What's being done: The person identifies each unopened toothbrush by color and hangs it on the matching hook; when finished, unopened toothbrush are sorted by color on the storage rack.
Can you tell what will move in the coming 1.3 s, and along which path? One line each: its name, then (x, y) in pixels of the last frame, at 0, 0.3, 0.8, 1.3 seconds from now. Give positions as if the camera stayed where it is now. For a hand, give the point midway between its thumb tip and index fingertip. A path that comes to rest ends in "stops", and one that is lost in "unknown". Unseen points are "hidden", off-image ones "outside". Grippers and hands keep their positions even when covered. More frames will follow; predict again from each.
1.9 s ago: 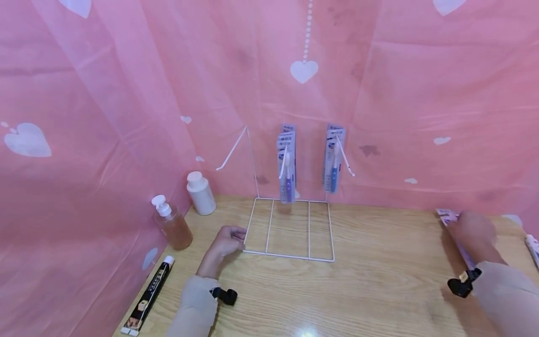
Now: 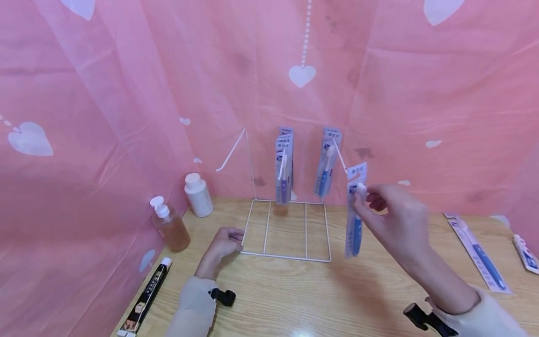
packaged blue toothbrush: (355, 211) (350, 209) (337, 192) (330, 177)
right hand: (370, 196) (364, 193) (351, 176) (345, 163)

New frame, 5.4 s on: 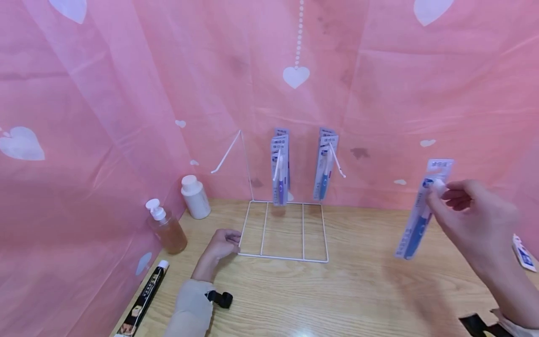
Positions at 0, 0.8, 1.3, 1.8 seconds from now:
packaged blue toothbrush: (423, 210) (351, 214) (338, 208) (327, 185)
right hand: (447, 192) (369, 197) (351, 189) (342, 167)

